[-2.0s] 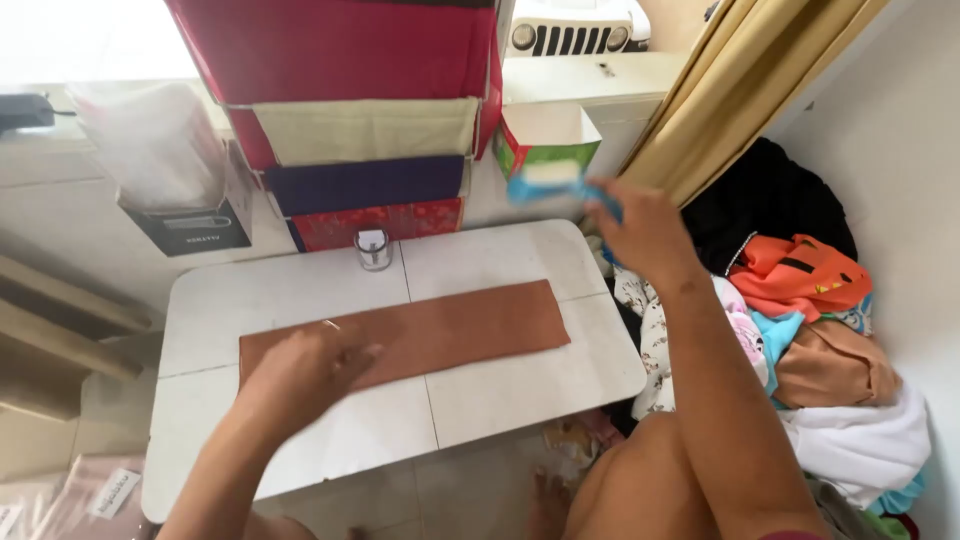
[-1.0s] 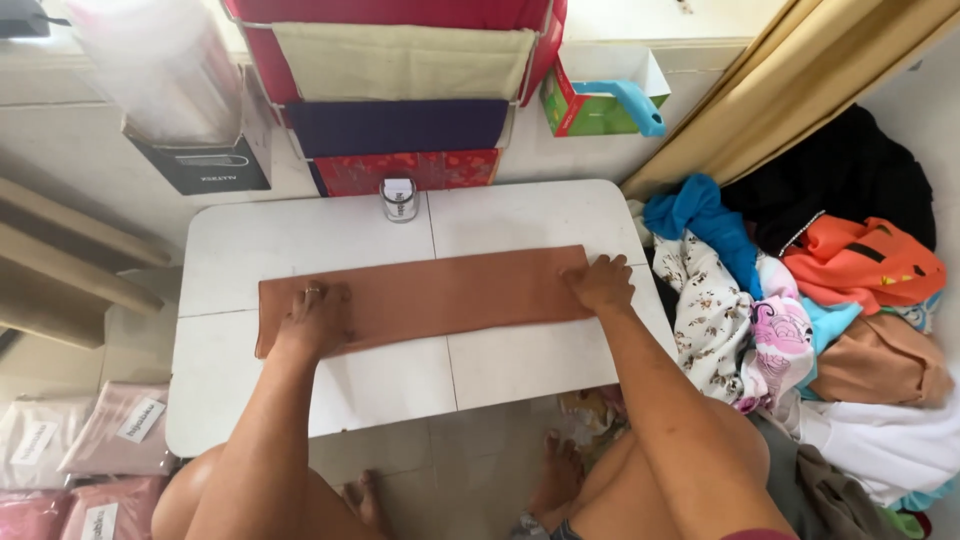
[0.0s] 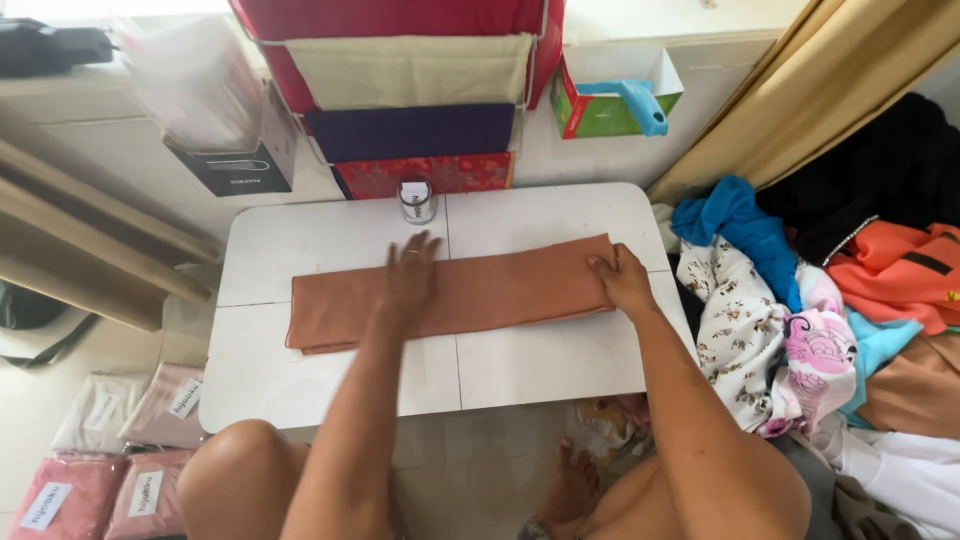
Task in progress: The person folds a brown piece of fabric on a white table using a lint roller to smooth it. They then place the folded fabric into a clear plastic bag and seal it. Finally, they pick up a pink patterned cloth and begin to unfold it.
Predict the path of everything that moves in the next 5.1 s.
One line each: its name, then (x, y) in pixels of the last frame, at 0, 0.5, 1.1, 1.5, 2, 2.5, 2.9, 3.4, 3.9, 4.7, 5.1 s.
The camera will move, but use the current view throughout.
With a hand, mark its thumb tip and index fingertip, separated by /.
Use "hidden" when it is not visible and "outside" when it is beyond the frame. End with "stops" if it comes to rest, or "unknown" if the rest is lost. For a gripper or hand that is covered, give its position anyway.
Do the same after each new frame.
brown fabric: (454, 294) (461, 292) (465, 318) (457, 317) (448, 307) (444, 317) (462, 307) (471, 307) (464, 311) (459, 298) (459, 298)
blue-handled lint roller: (624, 98) (624, 98) (624, 98) (624, 98) (624, 98) (624, 98) (624, 98) (624, 98) (624, 98) (624, 98) (565, 122)
left hand: (429, 268)/(438, 237) (344, 365)/(346, 318) (316, 343)/(318, 337) (315, 312)/(321, 305) (362, 328)/(352, 294) (384, 331)/(372, 284) (489, 279)/(453, 256) (450, 253)/(493, 261) (401, 299)/(392, 283) (441, 318)/(422, 283) (414, 310)/(410, 279)
right hand: (594, 260)/(600, 263) (586, 326)/(584, 299) (608, 295)/(603, 287) (591, 273)/(584, 265) (536, 300)/(546, 264) (574, 277)/(600, 271) (600, 268)/(602, 265) (521, 239)/(527, 228) (484, 251)/(500, 236) (475, 294)/(494, 248) (593, 58)/(667, 18)

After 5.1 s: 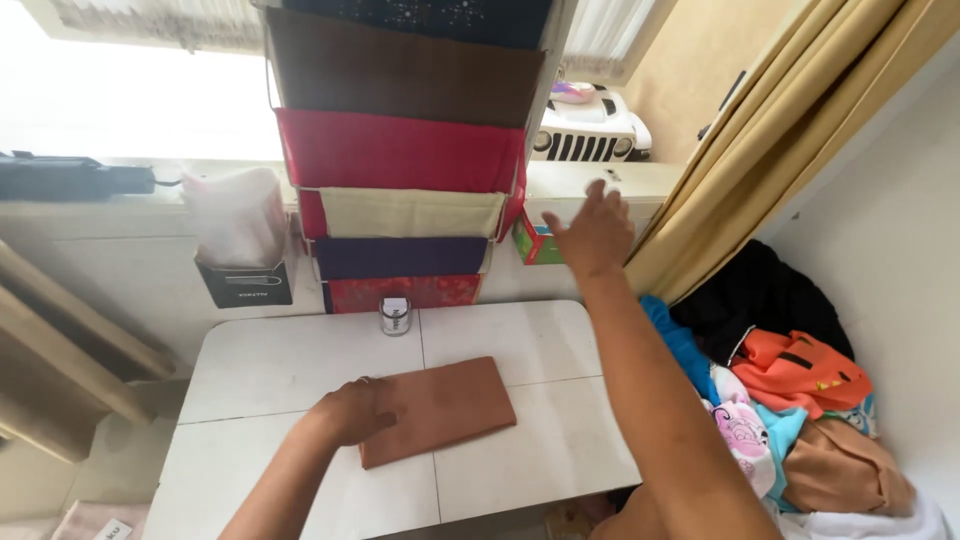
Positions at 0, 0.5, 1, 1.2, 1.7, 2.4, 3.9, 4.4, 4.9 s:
blue-handled lint roller: (522, 255) (471, 278) (496, 358) (474, 368) (393, 388) (374, 394) (402, 417) (467, 398) (491, 372)
left hand: (387, 420)/(383, 390) (366, 426)/(369, 407) (371, 429)/(373, 416) (361, 423)/(364, 397) (348, 400)/(350, 378) (345, 384)/(349, 367) (353, 411)/(354, 389) (364, 432)/(367, 398) (365, 447)/(367, 398)
right hand: (546, 213)/(595, 191) (500, 304)/(493, 272) (524, 350)/(499, 344) (503, 359)/(479, 356) (421, 373)/(396, 375) (405, 386)/(396, 386) (437, 416)/(427, 414) (503, 396)/(483, 387) (511, 386)/(507, 379)

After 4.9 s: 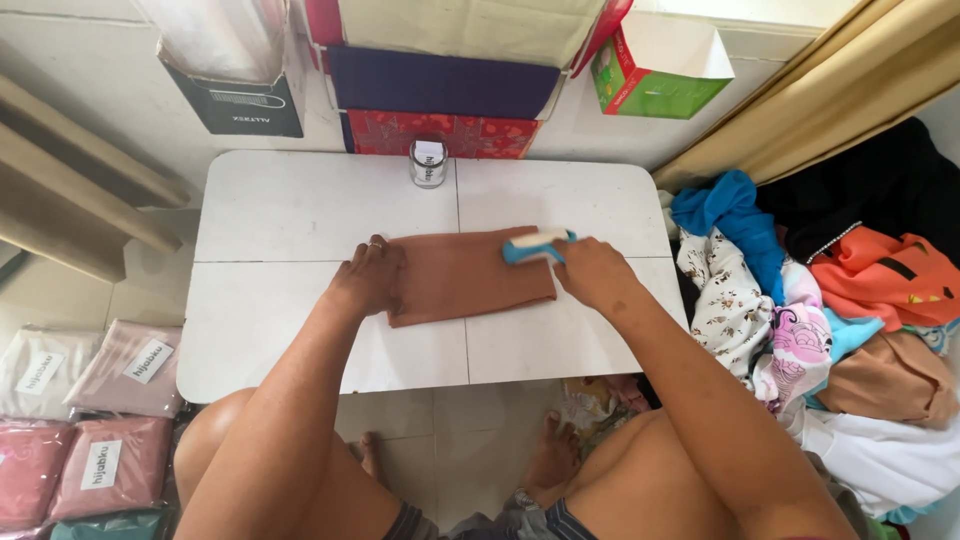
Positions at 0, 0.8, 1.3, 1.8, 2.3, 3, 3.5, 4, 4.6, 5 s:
brown fabric: (468, 274) (468, 274) (468, 274) (468, 274) (468, 274) (468, 274) (459, 286) (458, 213) (461, 275) (461, 275)
blue-handled lint roller: (538, 247) (543, 282) (420, 256) (407, 236) (481, 310) (685, 74) (685, 74) (685, 74) (685, 74) (672, 85)
left hand: (394, 310)/(397, 260) (388, 280)/(390, 259) (372, 242)/(377, 226) (387, 245)/(381, 222) (403, 260)/(406, 228) (425, 271)/(427, 247) (393, 279)/(419, 258) (391, 242)/(400, 217) (398, 300)/(407, 254) (404, 290)/(404, 276)
right hand: (560, 266)/(554, 257) (568, 283)/(566, 271) (426, 278)/(437, 262) (418, 259)/(426, 240) (516, 321)/(514, 303) (645, 89)/(704, 13) (508, 262)/(490, 242) (543, 244)/(538, 230) (585, 165)/(595, 151) (696, 96)/(717, 55)

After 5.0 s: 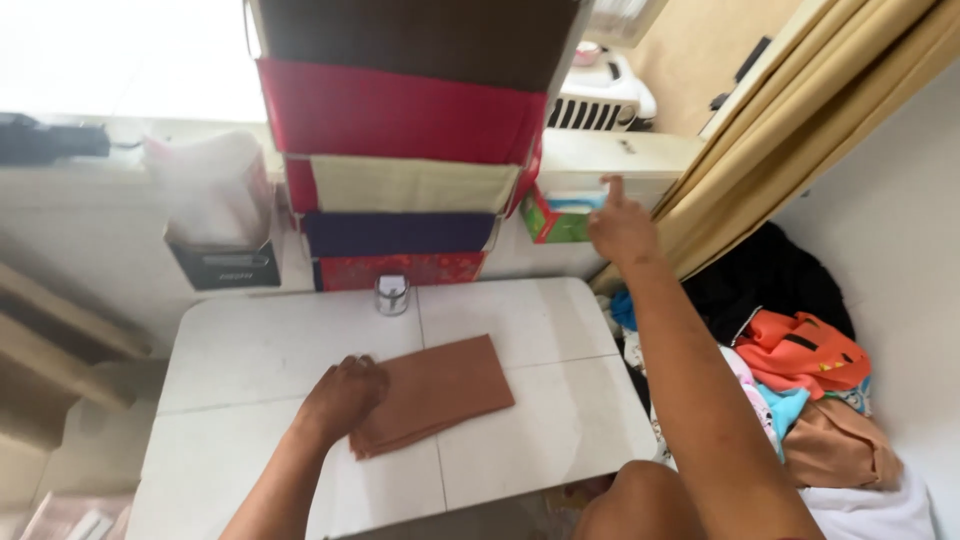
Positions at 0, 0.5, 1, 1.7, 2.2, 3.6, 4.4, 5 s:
blue-handled lint roller: (581, 204) (493, 362) (489, 359) (494, 378) (484, 362) (465, 339) (369, 370) (512, 329)
left hand: (377, 396)/(376, 384) (378, 421)/(377, 369) (374, 421)/(378, 370) (369, 422)/(374, 373) (369, 423)/(373, 382) (331, 386)/(335, 363) (337, 375)/(344, 352) (359, 406)/(361, 364)
right hand: (600, 211)/(608, 182) (516, 369)/(513, 349) (517, 356)/(515, 349) (515, 369)/(508, 360) (522, 356)/(493, 353) (499, 329)/(474, 330) (406, 359)/(379, 361) (541, 327)/(520, 320)

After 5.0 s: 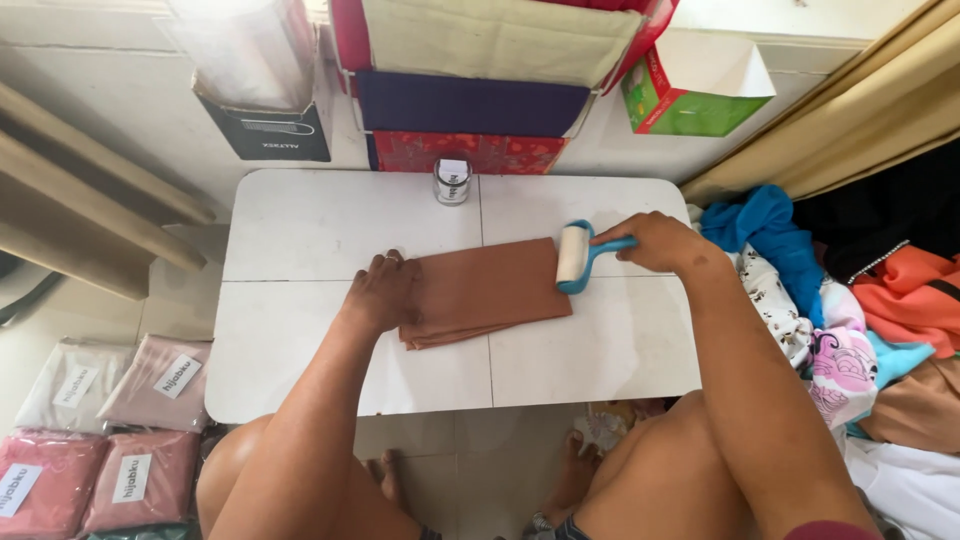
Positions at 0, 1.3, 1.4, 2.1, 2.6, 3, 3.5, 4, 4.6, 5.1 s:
brown fabric: (485, 291) (485, 291) (485, 291) (485, 291) (485, 291) (485, 291) (485, 291) (485, 291) (486, 299) (485, 261)
blue-handled lint roller: (583, 253) (433, 275) (427, 257) (449, 316) (579, 266) (445, 272) (611, 144) (724, 74) (739, 96) (739, 96)
left hand: (408, 315)/(413, 271) (383, 286)/(379, 261) (381, 283)/(378, 259) (387, 266)/(393, 248) (426, 330)/(422, 290) (399, 270)/(400, 259) (434, 288)/(439, 258) (432, 270)/(435, 239) (424, 279)/(441, 261) (422, 302)/(443, 280)
right hand: (618, 255)/(594, 243) (445, 304)/(450, 274) (438, 277)/(442, 254) (495, 317)/(468, 307) (623, 258)/(591, 255) (496, 254)/(453, 258) (661, 184)/(649, 146) (729, 91)/(754, 59) (534, 262)/(513, 250) (568, 289)/(563, 280)

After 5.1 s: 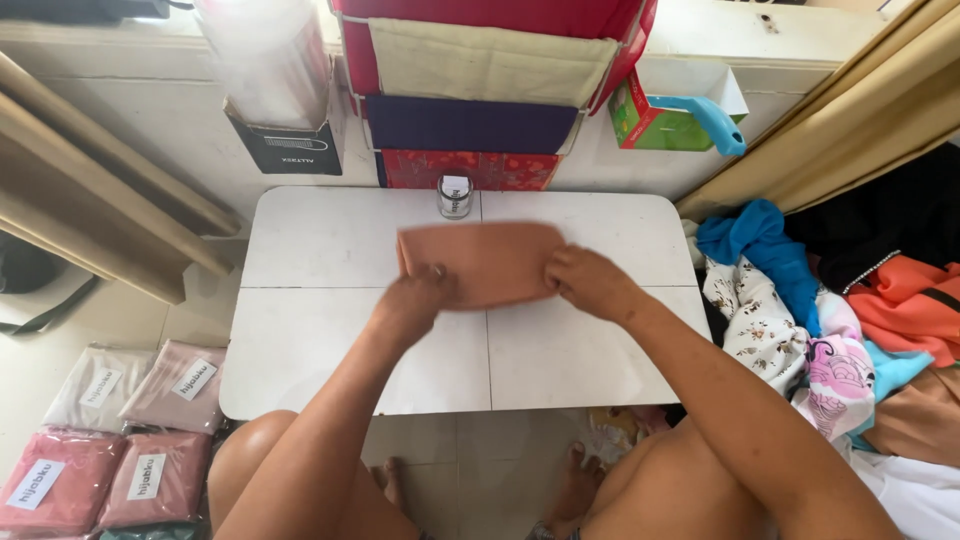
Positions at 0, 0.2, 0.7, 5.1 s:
brown fabric: (483, 264) (484, 285) (498, 298) (498, 298)
blue-handled lint roller: (701, 114) (701, 114) (701, 114) (534, 275)
left hand: (423, 304)/(443, 283) (442, 339)/(438, 313) (429, 319)/(432, 291) unknown
right hand: (562, 290)/(557, 282) (563, 321)/(555, 299) (601, 241)/(617, 226) (565, 274)/(544, 265)

